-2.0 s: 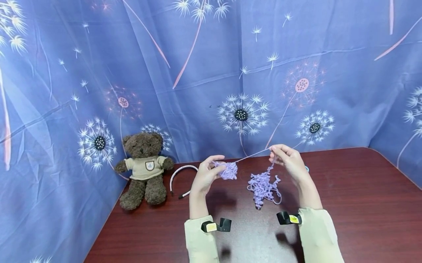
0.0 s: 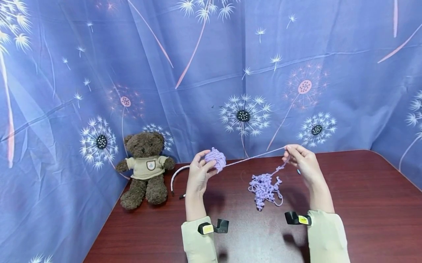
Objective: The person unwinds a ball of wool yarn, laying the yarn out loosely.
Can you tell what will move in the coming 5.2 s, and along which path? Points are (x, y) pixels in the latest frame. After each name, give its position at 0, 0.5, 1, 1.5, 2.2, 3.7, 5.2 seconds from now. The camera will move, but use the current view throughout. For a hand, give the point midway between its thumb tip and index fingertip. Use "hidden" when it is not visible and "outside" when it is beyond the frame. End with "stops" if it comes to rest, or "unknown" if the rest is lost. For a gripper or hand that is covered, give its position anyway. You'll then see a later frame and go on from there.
purple yarn ball: (216, 159) (211, 157) (218, 159) (226, 160) (234, 168) (222, 162) (238, 166)
left hand: (215, 157) (211, 154) (219, 155) (227, 157) (233, 160) (222, 160) (237, 162)
right hand: (287, 148) (296, 147) (269, 152) (244, 160) (244, 161) (283, 142) (248, 156)

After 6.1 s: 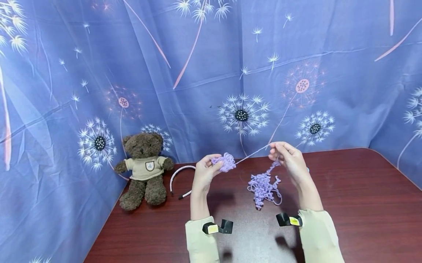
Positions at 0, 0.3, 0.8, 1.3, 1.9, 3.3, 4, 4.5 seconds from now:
purple yarn ball: (226, 162) (221, 156) (219, 166) (212, 165) (224, 163) (227, 159) (218, 160) (212, 160)
left hand: (224, 160) (220, 156) (218, 161) (211, 160) (222, 158) (228, 157) (217, 158) (211, 159)
right hand: (275, 145) (283, 145) (296, 142) (304, 142) (277, 146) (250, 155) (275, 146) (287, 145)

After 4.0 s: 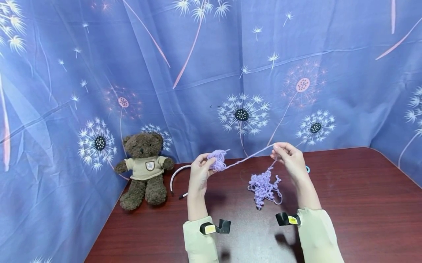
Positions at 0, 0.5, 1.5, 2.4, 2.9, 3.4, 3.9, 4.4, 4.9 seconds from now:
purple yarn ball: (218, 160) (212, 160) (223, 154) (231, 156) (222, 155) (223, 157) (221, 159) (215, 157) (221, 155)
left hand: (217, 158) (211, 158) (221, 157) (231, 158) (226, 158) (225, 160) (222, 160) (216, 160) (222, 159)
right hand: (276, 146) (287, 144) (234, 161) (246, 153) (250, 151) (262, 146) (287, 141) (314, 141) (291, 144)

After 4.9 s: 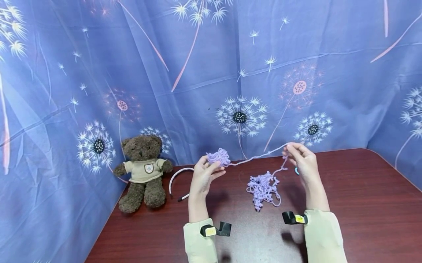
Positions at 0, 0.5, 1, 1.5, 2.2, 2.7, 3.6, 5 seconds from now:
purple yarn ball: (220, 157) (223, 156) (224, 157) (221, 159) (216, 159) (219, 165) (207, 160) (202, 159)
left hand: (220, 161) (224, 159) (225, 160) (223, 161) (217, 161) (218, 164) (206, 161) (202, 162)
right hand: (289, 145) (247, 159) (235, 169) (254, 155) (278, 148) (288, 146) (305, 145) (314, 148)

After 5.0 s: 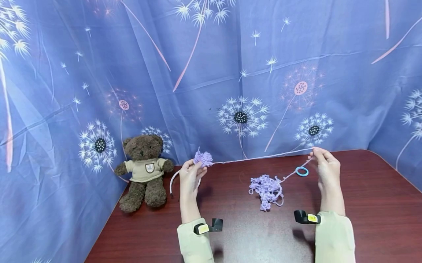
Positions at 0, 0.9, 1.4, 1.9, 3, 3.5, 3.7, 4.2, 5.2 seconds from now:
purple yarn ball: (203, 159) (221, 155) (225, 154) (214, 152) (200, 155) (198, 158) (201, 158) (214, 158) (224, 157)
left hand: (203, 162) (219, 157) (224, 157) (216, 155) (202, 158) (199, 160) (202, 159) (214, 158) (227, 157)
right hand: (315, 148) (254, 154) (238, 162) (249, 159) (291, 147) (302, 147) (306, 147) (280, 149) (241, 160)

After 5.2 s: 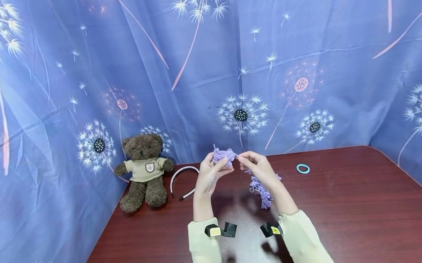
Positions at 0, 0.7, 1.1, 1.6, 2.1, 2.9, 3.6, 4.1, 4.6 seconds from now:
purple yarn ball: (224, 156) (221, 159) (218, 159) (210, 157) (209, 157) (222, 155) (231, 162) (242, 169) (246, 172)
left hand: (227, 156) (223, 159) (219, 157) (211, 157) (212, 159) (222, 157) (225, 159) (234, 162) (242, 164)
right hand: (241, 158) (251, 153) (270, 147) (290, 144) (283, 145) (229, 167) (245, 155) stops

